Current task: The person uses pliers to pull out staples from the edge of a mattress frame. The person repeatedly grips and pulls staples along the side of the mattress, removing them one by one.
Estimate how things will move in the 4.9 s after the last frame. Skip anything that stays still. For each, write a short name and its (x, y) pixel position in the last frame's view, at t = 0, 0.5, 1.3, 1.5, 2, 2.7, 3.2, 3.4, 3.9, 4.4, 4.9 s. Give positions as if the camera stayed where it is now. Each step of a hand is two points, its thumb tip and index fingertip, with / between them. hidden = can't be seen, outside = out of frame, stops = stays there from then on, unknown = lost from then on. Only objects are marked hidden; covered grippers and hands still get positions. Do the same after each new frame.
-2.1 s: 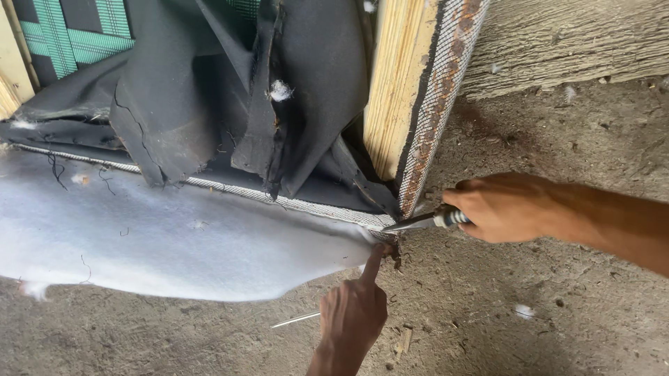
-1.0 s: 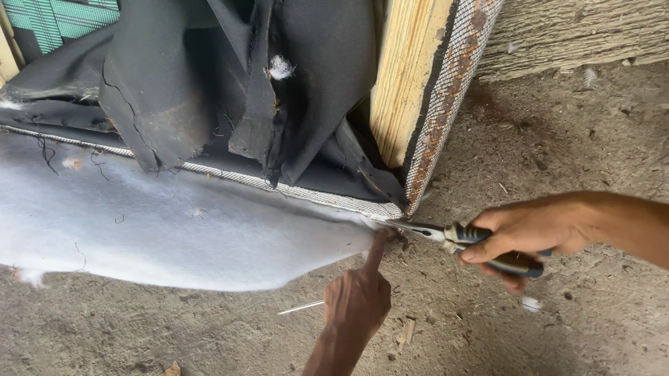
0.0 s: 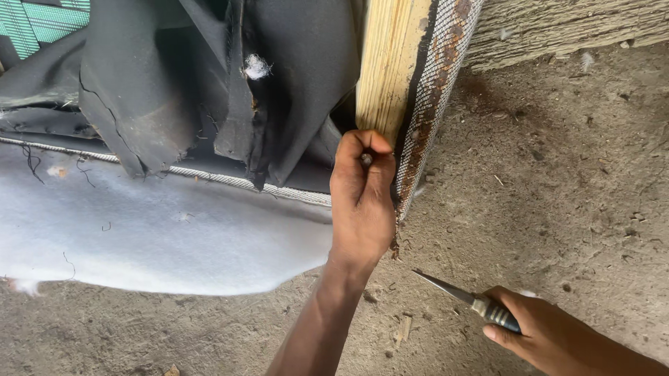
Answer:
needle-nose pliers with blue-grey handles: (483, 305) (478, 307) (481, 308) (487, 298) (459, 139) (467, 90) (480, 73) (477, 72) (498, 189) (458, 276) (459, 223)
thin screwdriver with white handle: (367, 160) (397, 166) (394, 159) (393, 157) (412, 145) (407, 137) (411, 141) (411, 151) (412, 148) (362, 218) (336, 240)
left hand: (380, 158)/(386, 155) (408, 170)/(418, 171) (402, 137)/(404, 169) (414, 148)/(407, 156) (433, 148)/(429, 151) (413, 148)/(417, 146) (419, 163)/(428, 170) (415, 166)/(424, 175) (432, 145)/(432, 144) (336, 183)/(327, 213) (339, 176)/(337, 237)
right hand: (487, 333)/(492, 322) (484, 335)/(481, 320) (484, 336)/(482, 322) (487, 324)/(491, 312) (476, 177)/(470, 106) (466, 157)/(462, 78) (465, 163)/(444, 81) (472, 131)/(467, 48) (494, 236)/(502, 186) (482, 301)/(454, 282) (473, 235)/(457, 230)

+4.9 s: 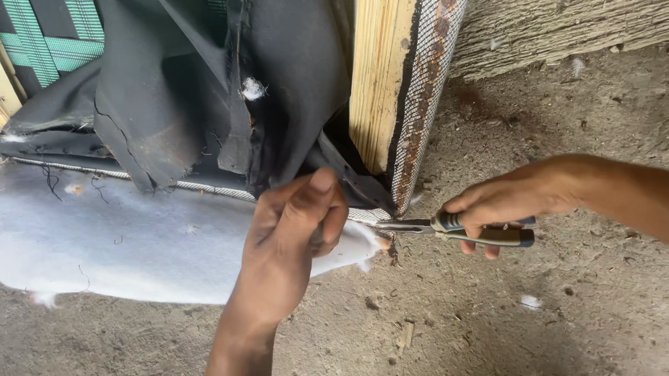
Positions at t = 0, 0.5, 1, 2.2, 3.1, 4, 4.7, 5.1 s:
needle-nose pliers with blue-grey handles: (450, 226) (443, 216) (473, 269) (494, 268) (412, 149) (418, 132) (455, 106) (414, 159)
thin screwdriver with white handle: (317, 238) (289, 303) (342, 218) (372, 184) (397, 173) (393, 151) (398, 174) (394, 170)
left hand: (316, 179)/(321, 236) (366, 258)/(364, 238) (364, 206)/(367, 217) (388, 178)/(391, 191) (433, 175)/(424, 164) (418, 157)/(410, 143) (430, 168)/(411, 162) (418, 168)/(406, 147)
right hand: (462, 236)/(449, 233) (466, 212)/(422, 197) (494, 300)/(472, 273) (512, 299)/(499, 276) (441, 183)/(413, 116) (449, 157)/(412, 106) (457, 138)/(456, 53) (461, 199)/(408, 135)

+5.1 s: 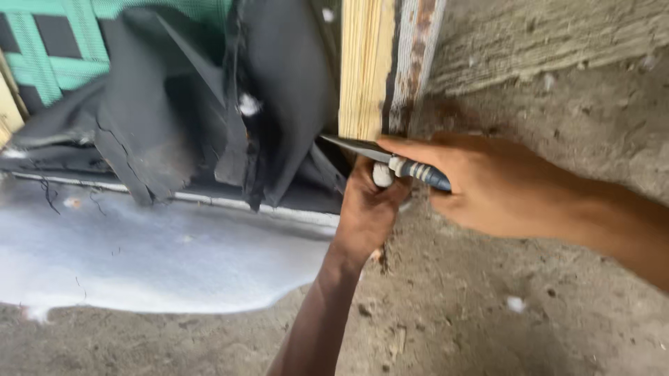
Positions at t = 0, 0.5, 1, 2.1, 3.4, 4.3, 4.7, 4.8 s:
needle-nose pliers with blue-grey handles: (400, 165) (418, 117) (427, 65) (503, 196) (552, 260) (544, 256) (621, 255) (524, 243)
thin screwdriver with white handle: (383, 176) (376, 174) (381, 157) (370, 188) (465, 236) (458, 233) (453, 233) (449, 226)
left hand: (405, 174)/(393, 155) (405, 180)/(402, 165) (411, 176)/(408, 159) (372, 139)/(365, 169) (534, 248)/(512, 235) (506, 241)/(493, 229) (500, 243)/(489, 231) (496, 244)/(484, 233)
right hand: (445, 200)/(394, 143) (441, 151)/(420, 74) (443, 178)/(381, 142) (491, 237)/(500, 182) (536, 274)/(559, 245) (519, 277)/(551, 234) (573, 274)/(638, 240) (512, 279)/(535, 224)

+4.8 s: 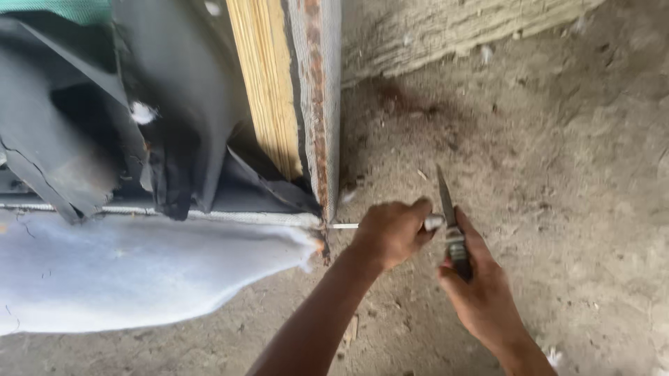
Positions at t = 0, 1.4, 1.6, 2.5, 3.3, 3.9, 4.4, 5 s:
needle-nose pliers with blue-grey handles: (455, 236) (480, 232) (429, 265) (384, 262) (386, 298) (389, 242) (347, 228) (388, 225)
thin screwdriver with white handle: (389, 225) (382, 252) (338, 298) (247, 315) (249, 315) (255, 315) (258, 316) (257, 321)
left hand: (433, 239)/(422, 229) (444, 285)/(431, 270) (417, 337)/(385, 349) (334, 274)/(315, 252) (335, 275)/(318, 253) (323, 265)/(320, 253) (328, 270)/(319, 252) (325, 274)/(315, 253)
right hand: (445, 273)/(464, 217) (469, 263)/(469, 232) (432, 294)/(418, 256) (383, 284)/(387, 286) (401, 333)/(382, 311) (409, 264)/(402, 247) (389, 212)/(374, 176) (403, 243)/(414, 242)

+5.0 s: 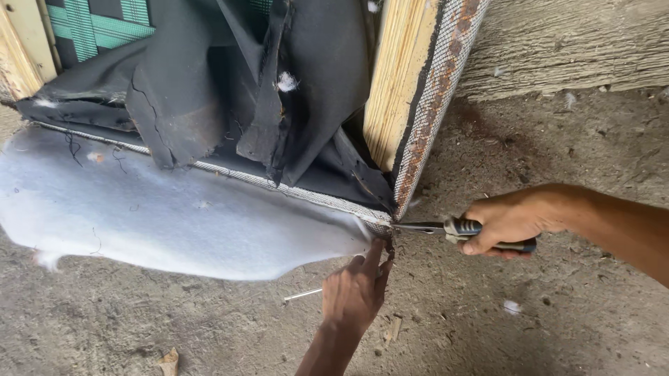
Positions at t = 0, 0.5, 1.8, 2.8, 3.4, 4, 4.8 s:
needle-nose pliers with blue-grey handles: (458, 229) (467, 235) (450, 226) (454, 241) (458, 245) (499, 284) (452, 223)
thin screwdriver with white handle: (314, 292) (328, 293) (336, 194) (346, 183) (351, 180) (374, 182) (400, 205)
left hand: (387, 262)/(377, 241) (403, 265)/(391, 231) (351, 183)/(352, 213) (360, 166)/(365, 192) (364, 166)/(367, 194) (390, 170)/(392, 182) (425, 203)/(424, 198)
right hand: (472, 249)/(481, 250) (495, 253)/(497, 253) (461, 241)/(458, 236) (470, 267)/(462, 237) (463, 262)/(462, 268) (504, 298)/(490, 303) (482, 265)/(462, 198)

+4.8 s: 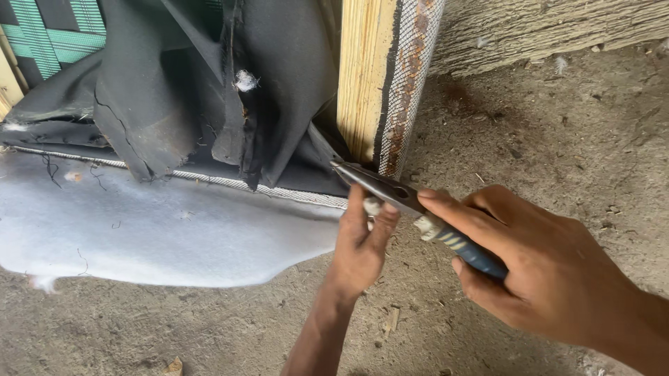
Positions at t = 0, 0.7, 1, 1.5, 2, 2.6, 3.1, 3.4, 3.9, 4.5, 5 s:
needle-nose pliers with blue-grey handles: (429, 221) (423, 224) (416, 228) (410, 234) (390, 209) (390, 127) (483, 126) (476, 261) (457, 272) (429, 252) (429, 227)
thin screwdriver with white handle: (372, 207) (364, 208) (365, 209) (367, 210) (369, 211) (376, 174) (388, 171) (380, 182) (373, 190) (295, 304) (332, 320)
left hand: (397, 203)/(396, 197) (383, 211)/(396, 203) (387, 214)/(392, 218) (398, 226)/(391, 219) (395, 206)/(395, 198) (394, 183)/(392, 174) (391, 140)/(389, 178) (392, 140)/(385, 172) (408, 145)/(377, 165) (360, 241)/(361, 221) (393, 261)/(375, 228)
right hand: (462, 263)/(436, 195) (458, 265)/(425, 198) (458, 273)/(416, 209) (449, 277)/(409, 223) (435, 255)/(389, 193) (425, 183)/(389, 127) (483, 191)/(496, 125) (470, 299)/(464, 273) (451, 310)/(447, 275) (448, 287)/(433, 274) (464, 253)/(439, 224)

